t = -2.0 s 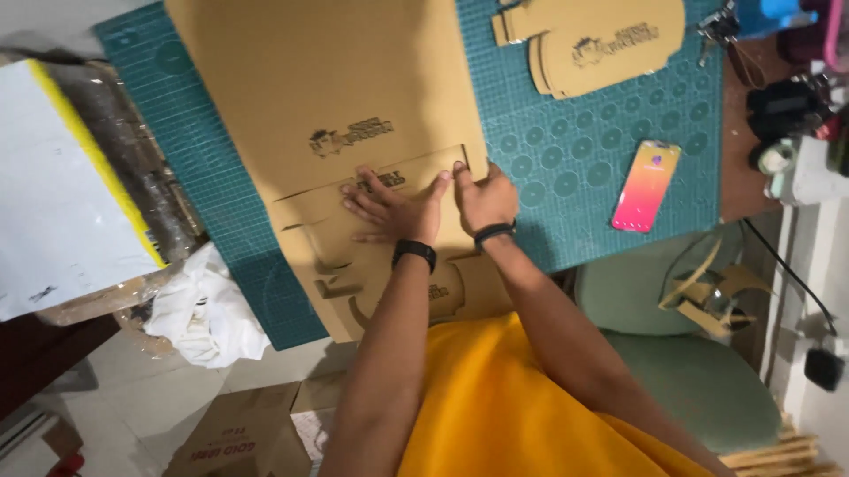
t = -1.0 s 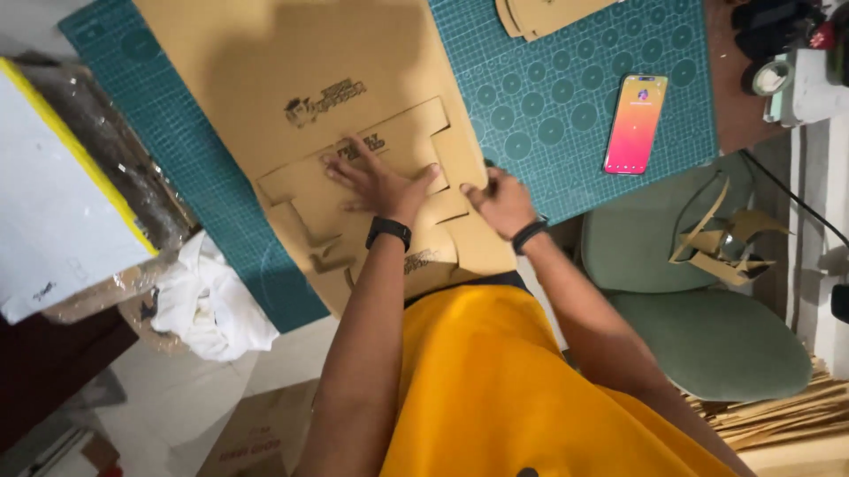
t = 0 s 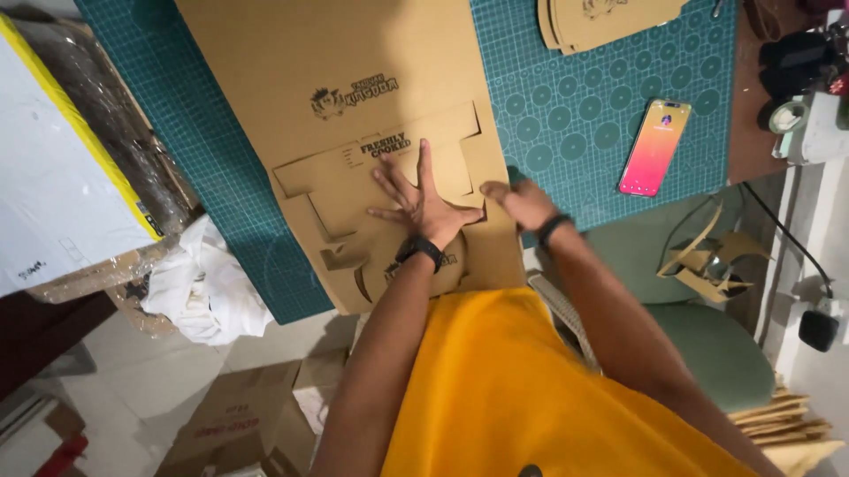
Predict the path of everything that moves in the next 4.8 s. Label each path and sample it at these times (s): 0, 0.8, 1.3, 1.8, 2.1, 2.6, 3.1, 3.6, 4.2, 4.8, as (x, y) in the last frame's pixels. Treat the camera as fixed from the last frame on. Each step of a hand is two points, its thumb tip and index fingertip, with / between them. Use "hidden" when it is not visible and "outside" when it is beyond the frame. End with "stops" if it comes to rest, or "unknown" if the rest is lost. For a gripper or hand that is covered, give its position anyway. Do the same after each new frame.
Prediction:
stack of large printed die-cut cardboard sheets: (363, 121) (365, 119) (366, 117) (363, 115) (364, 110) (365, 113) (370, 128) (378, 128) (392, 141) (375, 122)
bunch of die-cut cardboard box blanks: (397, 205) (395, 203) (397, 204) (401, 199) (402, 204) (401, 201) (398, 214) (406, 210) (416, 219) (405, 205)
left hand: (487, 214)/(421, 139) (482, 186)/(425, 141) (466, 211)/(423, 139) (465, 213)/(423, 134) (475, 213)/(422, 130) (473, 216)/(420, 136) (453, 332)/(448, 284) (448, 311)/(441, 295) (447, 313)/(445, 300) (426, 308)/(428, 298)
right hand: (480, 186)/(492, 190) (468, 198)/(490, 200) (465, 181)/(478, 176) (482, 168)/(476, 194) (493, 158)/(489, 178) (500, 226)/(499, 218) (518, 257)/(516, 251) (540, 275)/(521, 272) (518, 274)/(519, 266) (626, 226)/(654, 194)

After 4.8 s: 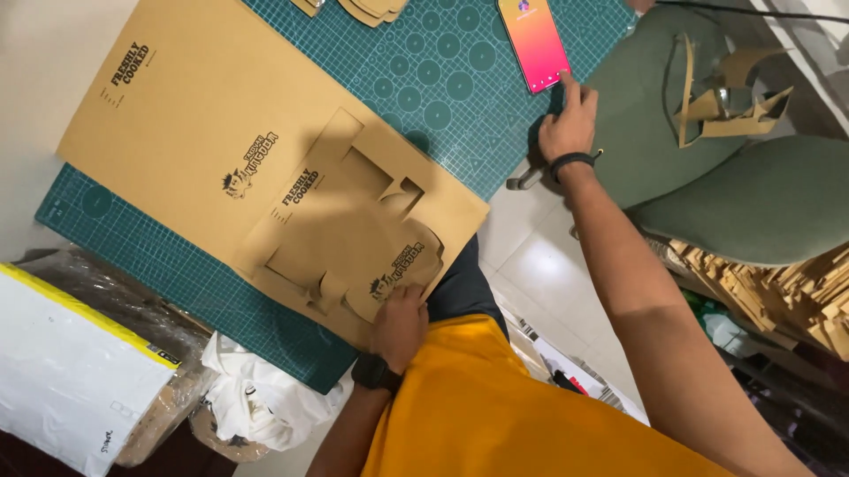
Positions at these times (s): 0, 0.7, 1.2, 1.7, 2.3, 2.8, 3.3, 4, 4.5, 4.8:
stack of large printed die-cut cardboard sheets: (275, 176) (280, 179) (279, 181) (276, 185) (277, 183) (253, 213) (220, 214) (153, 211) (236, 217) (262, 203)
bunch of die-cut cardboard box blanks: (348, 228) (352, 233) (352, 238) (348, 241) (341, 242) (346, 240) (363, 250) (434, 254) (601, 93) outside
left hand: (424, 307)/(421, 297) (412, 309)/(408, 295) (416, 310)/(414, 297) (413, 313)/(408, 300) (421, 310)/(409, 307) (334, 304)/(322, 310) (168, 255)/(173, 259) (96, 290)/(124, 287) (302, 323)/(299, 315) (339, 338)/(342, 327)
right hand: (562, 119)/(562, 73) (462, 278)/(468, 249) (417, 282)/(429, 258) (432, 280)/(441, 262) (428, 288)/(412, 268) (413, 276)/(417, 265) (442, 276)/(448, 266) (551, 238)/(546, 231) (820, 80)/(788, 9) outside

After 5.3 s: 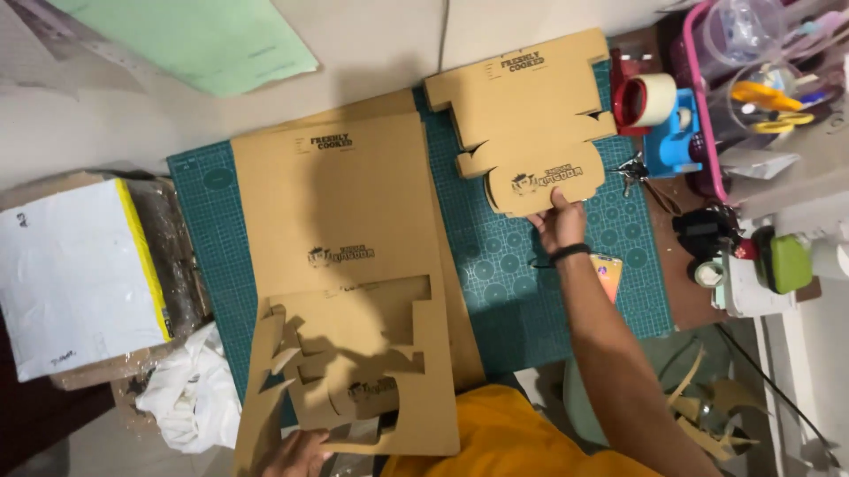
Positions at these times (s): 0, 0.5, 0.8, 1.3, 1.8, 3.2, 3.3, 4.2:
stack of large printed die-cut cardboard sheets: (345, 281) (337, 309) (227, 389) outside (120, 323) (324, 309) (345, 288) (361, 258)
left hand: (327, 451)/(331, 432) (308, 424)/(313, 423) (39, 337)/(24, 397) unknown
right hand: (553, 185)/(547, 180) (576, 291)/(572, 292) (516, 367)/(512, 353) (458, 383)/(455, 366) outside/(395, 416) (446, 350)/(444, 335) (448, 344)/(448, 332) (448, 337)/(455, 327)

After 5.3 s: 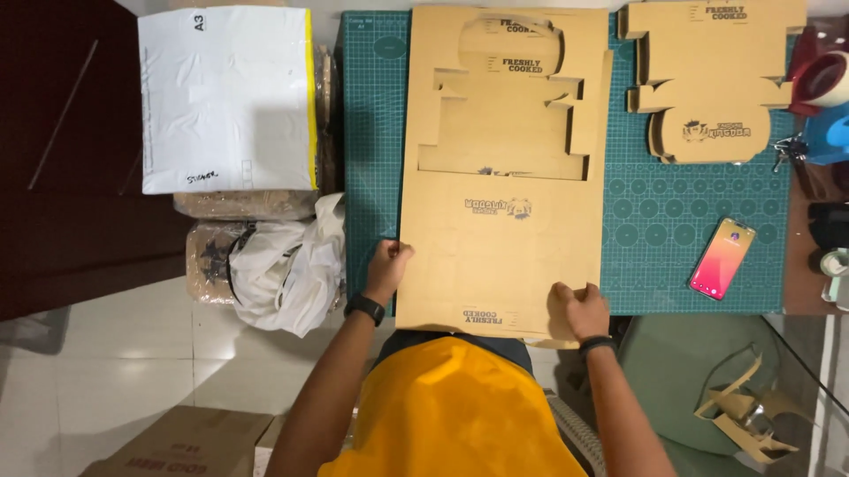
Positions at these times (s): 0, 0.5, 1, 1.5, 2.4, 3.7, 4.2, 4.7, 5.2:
left hand: (417, 249)/(402, 240) (434, 265)/(420, 255) (431, 269)/(405, 260) (432, 275)/(410, 262) (416, 247)/(409, 261) (437, 325)/(427, 310) (413, 333)/(434, 333) (422, 331)/(446, 333) (420, 320)/(434, 320)
right hand: (559, 286)/(583, 283) (544, 287)/(553, 278) (441, 279)/(448, 293) (448, 277)/(449, 287) (450, 293)/(457, 298) (450, 303)/(458, 311) (485, 320)/(496, 317) (489, 320)/(500, 322) (580, 302)/(575, 301)

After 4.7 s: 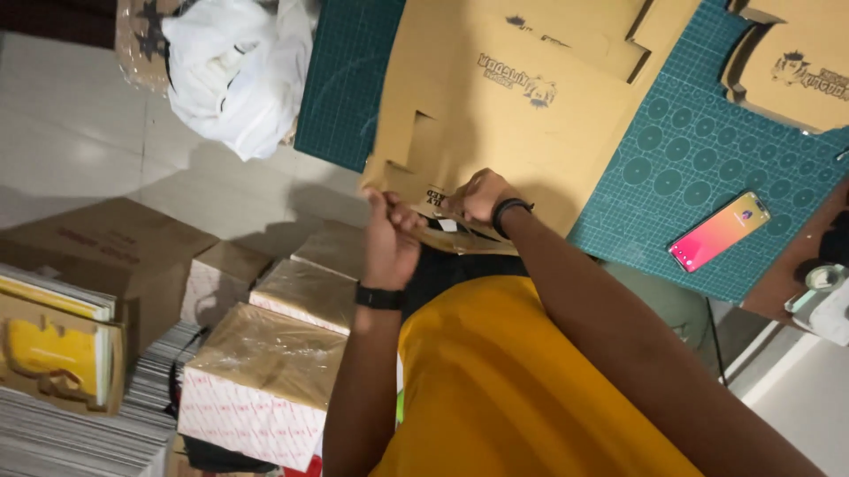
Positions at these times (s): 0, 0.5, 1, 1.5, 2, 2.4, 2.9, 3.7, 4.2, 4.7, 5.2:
left hand: (367, 189)/(393, 200) (369, 176)/(387, 183) (378, 185)/(361, 178) (530, 251)/(578, 189) (532, 242)/(580, 176) (531, 241)/(572, 171) (531, 241)/(568, 169) (534, 232)/(571, 142) (526, 227)/(562, 136) (517, 225)/(565, 138) (536, 221)/(558, 127)
right hand: (448, 207)/(460, 213) (554, 225)/(548, 223) (552, 240)/(540, 255) (536, 246)/(528, 245) (532, 245)/(523, 252) (546, 241)/(539, 254) (537, 240)/(533, 251) (553, 227)/(558, 243) (544, 215)/(550, 227) (542, 213)/(550, 230) (574, 199)/(554, 210)

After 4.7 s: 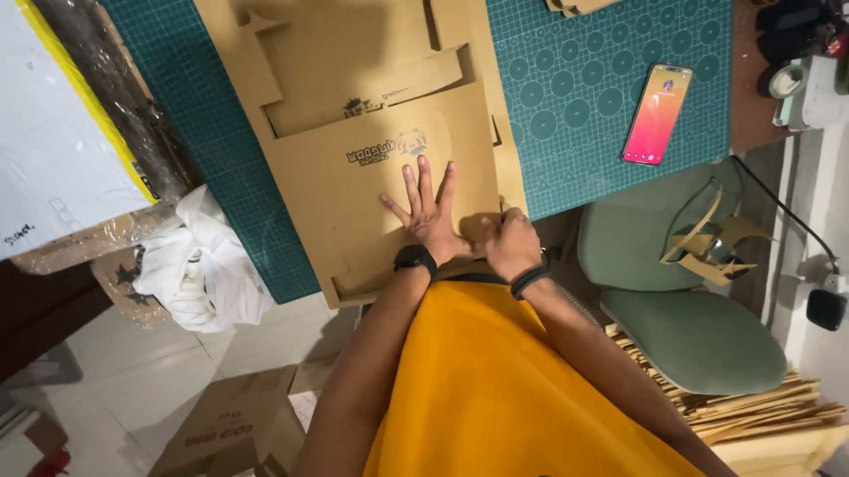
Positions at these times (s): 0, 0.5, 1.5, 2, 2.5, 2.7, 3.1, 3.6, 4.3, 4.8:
stack of large printed die-cut cardboard sheets: (375, 114) (375, 118) (373, 114) (374, 114) (377, 125) (371, 127) stops
left hand: (469, 250)/(451, 165) (481, 238)/(441, 158) (468, 233)/(438, 162) (305, 185)/(274, 176) (305, 180)/(297, 184) (304, 179)/(296, 184) (316, 185)/(299, 182) (297, 229)/(293, 220) (313, 225)/(307, 225) (307, 232)/(299, 224)
right hand: (484, 222)/(503, 226) (500, 195)/(497, 205) (460, 229)/(478, 215) (477, 216)/(501, 208) (366, 196)/(376, 209) (325, 187)/(348, 210) (325, 183)/(344, 202) (323, 196)/(343, 215) (310, 231)/(333, 241) (311, 233)/(332, 243)

